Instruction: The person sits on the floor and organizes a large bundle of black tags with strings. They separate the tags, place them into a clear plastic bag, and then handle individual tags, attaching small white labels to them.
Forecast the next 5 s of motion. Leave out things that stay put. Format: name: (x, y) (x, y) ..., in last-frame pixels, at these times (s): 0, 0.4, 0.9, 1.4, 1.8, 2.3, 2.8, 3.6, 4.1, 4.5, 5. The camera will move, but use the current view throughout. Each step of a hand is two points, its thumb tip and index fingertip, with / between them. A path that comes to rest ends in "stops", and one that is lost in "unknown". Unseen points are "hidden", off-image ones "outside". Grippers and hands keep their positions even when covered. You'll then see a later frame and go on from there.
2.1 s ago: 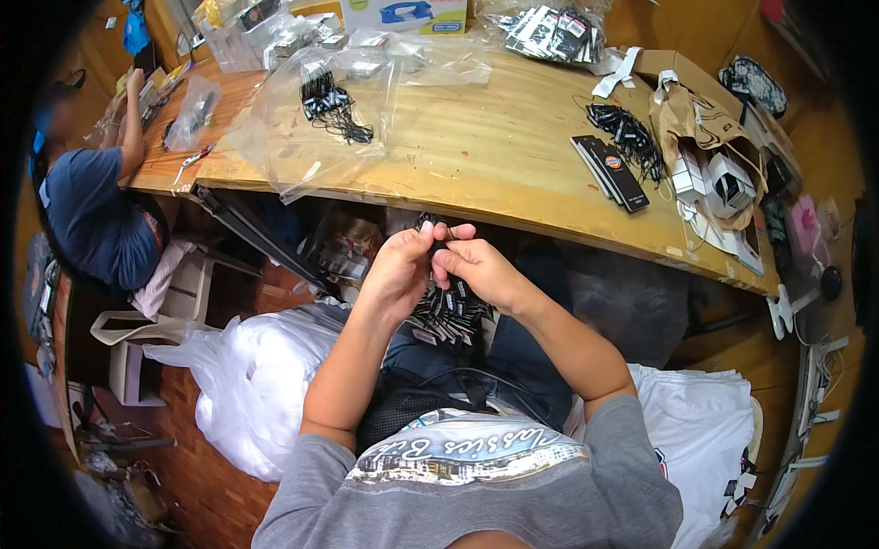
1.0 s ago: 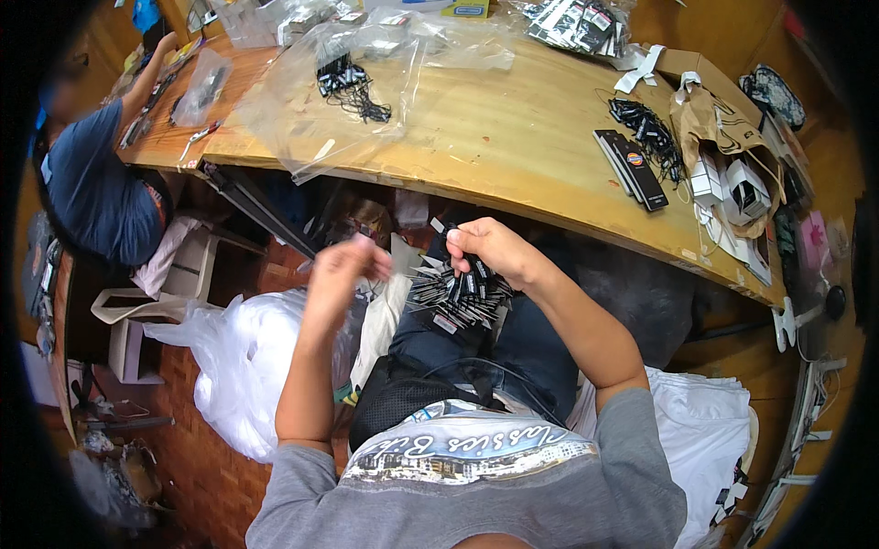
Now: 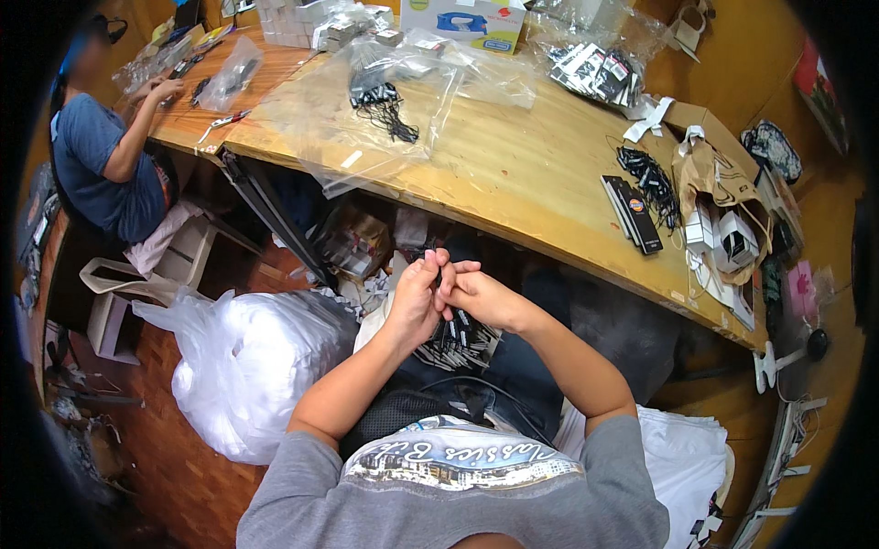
large bundle of black stringed tags: (456, 336) (448, 336) (447, 331) (448, 339) (450, 339) (423, 316) (422, 321) (427, 273) (450, 220) (457, 217) (451, 213)
smaller bundle of black stringed tags: (375, 93) (375, 93) (375, 93) (371, 88) (376, 97) (382, 95) (385, 91) (427, 119) (439, 106) (445, 105) (459, 146)
large clear plastic bag: (360, 124) (360, 124) (360, 124) (360, 124) (363, 116) (368, 117) (370, 124) (363, 102) stops
left hand: (427, 247)/(446, 264) (446, 259)/(460, 283) (459, 270)/(471, 294) (461, 275)/(473, 301) (469, 280)/(482, 305) (472, 284)/(481, 308) (469, 283)/(480, 308) (443, 178)/(458, 211) (493, 111)/(491, 137) (494, 110)/(486, 136) (461, 102)/(464, 126)
right hand: (438, 291)/(442, 304) (461, 149)/(452, 144) (417, 113)/(401, 97) (397, 119)/(387, 113) (397, 100)/(414, 107) (424, 108)/(423, 112) (414, 92)/(422, 105) (486, 117)/(495, 122) (519, 120)/(524, 117) (528, 98)/(536, 97) (463, 133)/(448, 120)

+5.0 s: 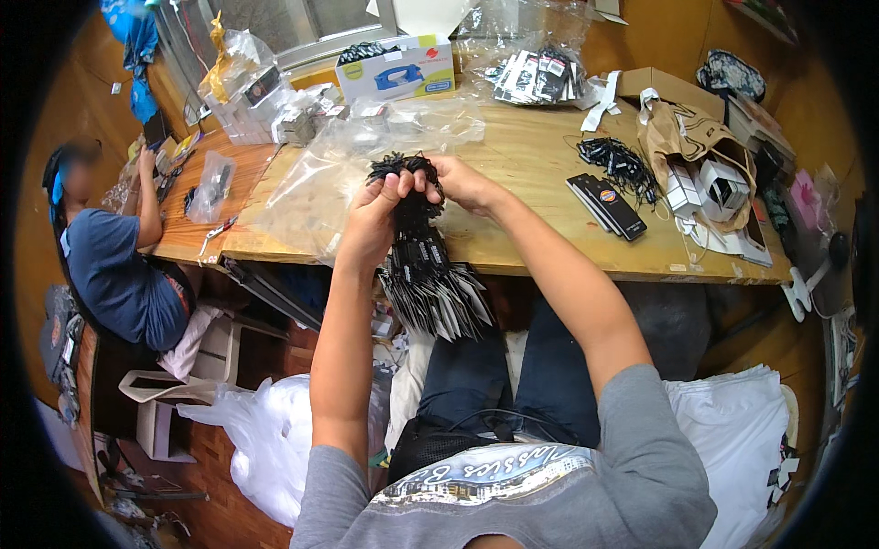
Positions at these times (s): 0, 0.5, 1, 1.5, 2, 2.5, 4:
large bundle of black stringed tags: (429, 268) (359, 248) (390, 246) (478, 336) (506, 347) (482, 324) (489, 344)
smaller bundle of black stringed tags: (416, 206) (390, 167) (425, 194) hidden hidden hidden hidden
large clear plastic bag: (323, 189) (426, 162) (462, 169) (334, 216) stops
left hand: (397, 172)/(408, 191) (257, 81)/(262, 89) (250, 79)/(265, 91) (436, 230)/(445, 274) (462, 280)/(469, 313) (446, 260)/(459, 286) (402, 322)/(405, 331)
right hand: (423, 188)/(406, 181) (446, 189)/(430, 182) (537, 152)/(524, 151) (482, 276)/(464, 212) (517, 220)/(516, 211) (471, 287)/(474, 288) (460, 281)/(467, 304)

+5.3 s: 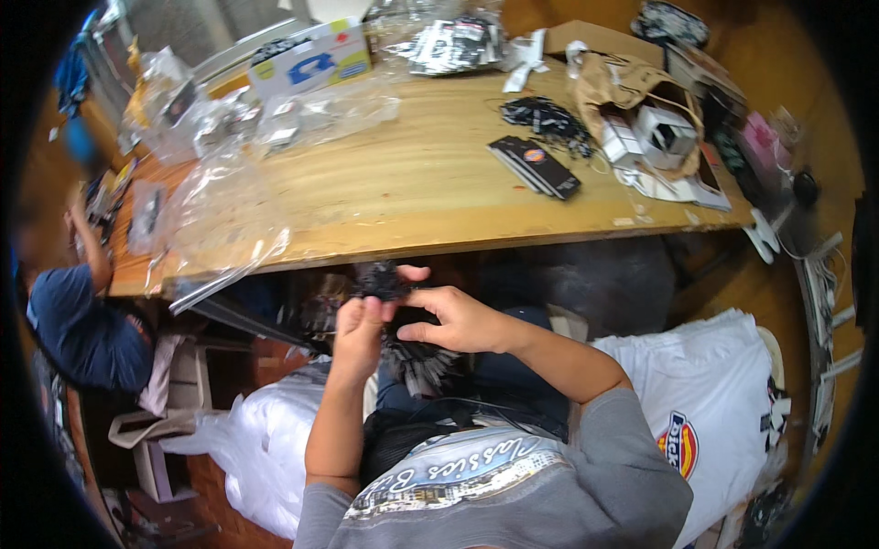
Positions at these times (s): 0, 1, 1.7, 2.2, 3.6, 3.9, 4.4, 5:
large bundle of black stringed tags: (415, 346) (369, 332) (326, 340) (300, 331) (365, 351) (354, 345) (387, 342) (369, 341)
yellow rubber band: hidden hidden (445, 397) (456, 328) (320, 282) (419, 271) (363, 263) (371, 277)
left hand: (372, 299)/(398, 312) (267, 239)/(266, 266) (187, 236)/(202, 266) (194, 257)/(227, 284) (288, 284)/(317, 305) (271, 256)/(290, 284) (340, 262)/(359, 294) (342, 262)/(361, 293)
right hand: (404, 338)/(394, 314) (444, 334)/(442, 334) (470, 405)/(459, 404) (463, 323)/(466, 318) (329, 290)/(330, 273) (423, 268)/(393, 218) (372, 267)/(379, 246) (399, 297)/(372, 302)

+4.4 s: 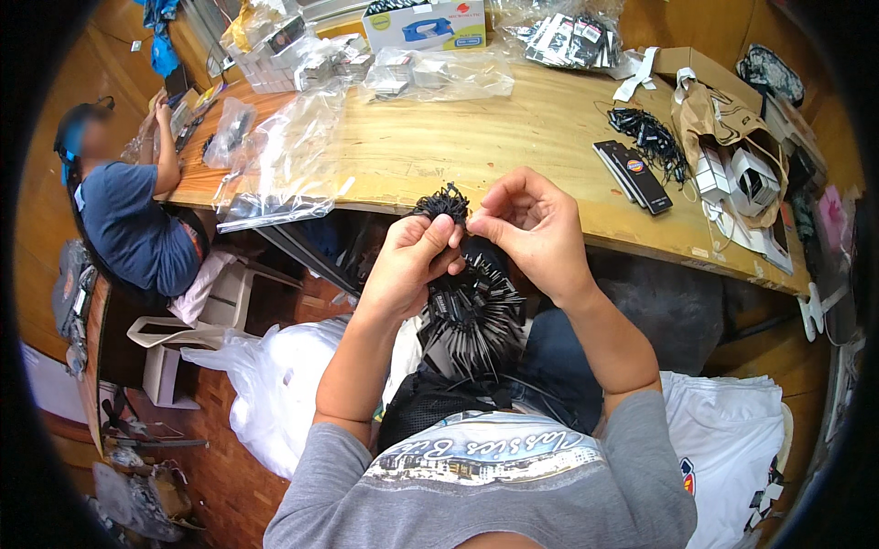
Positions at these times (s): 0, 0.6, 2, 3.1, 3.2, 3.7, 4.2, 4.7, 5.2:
large bundle of black stringed tags: (470, 299) (454, 294) (487, 287) (503, 264) (500, 269) (456, 326) (480, 289) (471, 290) (469, 306)
yellow rubber band: (468, 217) (473, 232) (466, 222) (470, 266) (469, 269) (453, 276) (465, 257) (461, 295) (452, 318)
left hand: (445, 210)/(454, 246) (449, 210)/(457, 246) (363, 175)/(364, 168) (444, 297)/(432, 290) (445, 308)/(431, 304) (434, 299)/(416, 301) (447, 287)/(449, 304) (442, 321)/(467, 329) (444, 343)/(469, 330)
right hand: (476, 222)/(489, 204) (495, 257)/(467, 256) (456, 239)/(452, 247) (525, 199)/(509, 191) (518, 206)/(504, 196) (484, 223)/(475, 231) (491, 211)/(484, 225) (474, 232)/(472, 231) (459, 258)/(457, 262)

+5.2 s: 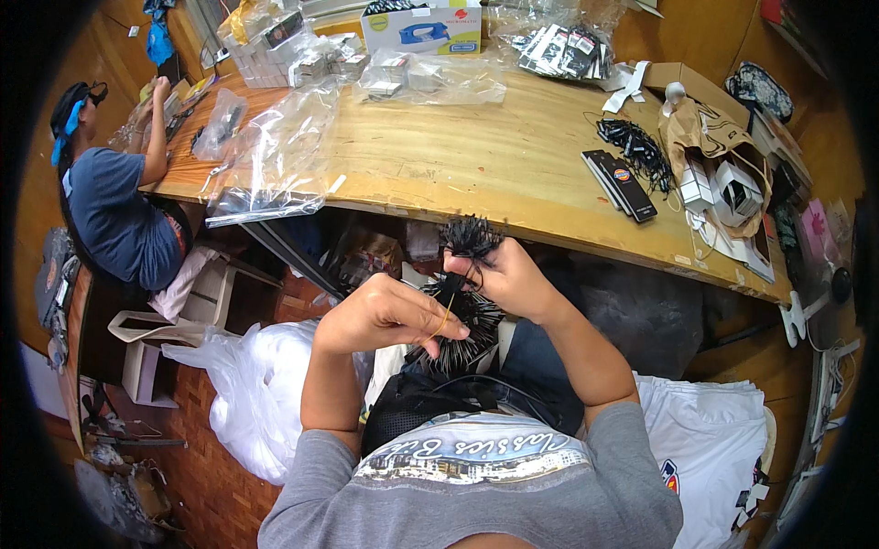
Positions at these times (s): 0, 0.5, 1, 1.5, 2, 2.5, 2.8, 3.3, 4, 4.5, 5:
large bundle of black stringed tags: (460, 305) (463, 315) (456, 295) (462, 308) (463, 325) (459, 307) (441, 292) (449, 310) (456, 311) (467, 312) (441, 274)
yellow rubber band: (444, 316) (441, 291) (428, 258) (440, 262) (451, 266) (461, 270) (454, 268) (458, 270) (460, 265) (487, 252) hidden
left hand: (435, 340)/(460, 328) (414, 339)/(439, 300) (454, 283)/(444, 239) (458, 261)/(455, 268) (457, 267)/(452, 273) (441, 268)/(447, 264) (428, 248)/(436, 237) (419, 228)/(445, 227) (423, 238)/(446, 244) (432, 247)/(445, 240) (443, 237)/(440, 227)
right hand: (451, 257)/(449, 261) (467, 243)/(466, 232) (463, 263)/(453, 244) (506, 188)/(513, 176) (466, 295)/(467, 288) (498, 273)/(498, 262) (480, 295)/(482, 285) (485, 295)/(486, 288) (473, 280)/(452, 267) (486, 282)/(458, 243) (440, 261)/(435, 241)

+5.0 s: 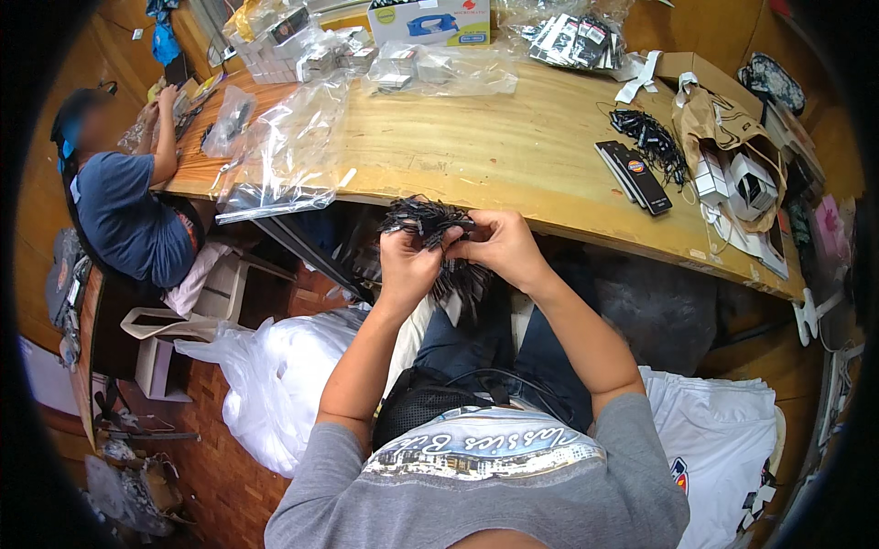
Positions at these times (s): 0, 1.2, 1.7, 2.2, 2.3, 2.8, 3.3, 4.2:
large bundle of black stringed tags: (453, 268) (487, 312) (463, 289) (481, 293) (483, 289) (480, 262) (486, 268) (661, 303)
large clear plastic bag: (288, 151) (288, 151) (288, 151) (288, 151) (288, 151) (288, 151) (288, 151) (317, 166)
yellow rubber band: hidden (467, 280) (440, 266) (470, 267) hidden hidden hidden hidden
left hand: (455, 230)/(452, 220) (444, 279)/(451, 268) (436, 274)/(431, 269) (458, 270)/(453, 260) (475, 267)/(463, 251) (471, 206)/(456, 191) (502, 188)/(499, 158) (374, 119)/(380, 116)
right hand: (451, 254)/(446, 235) (496, 276)/(484, 261) (488, 260)/(470, 229) (480, 195)/(470, 224) (473, 214)/(469, 229) (487, 206)/(465, 176) (509, 191)/(500, 180) (778, 230)/(743, 235)

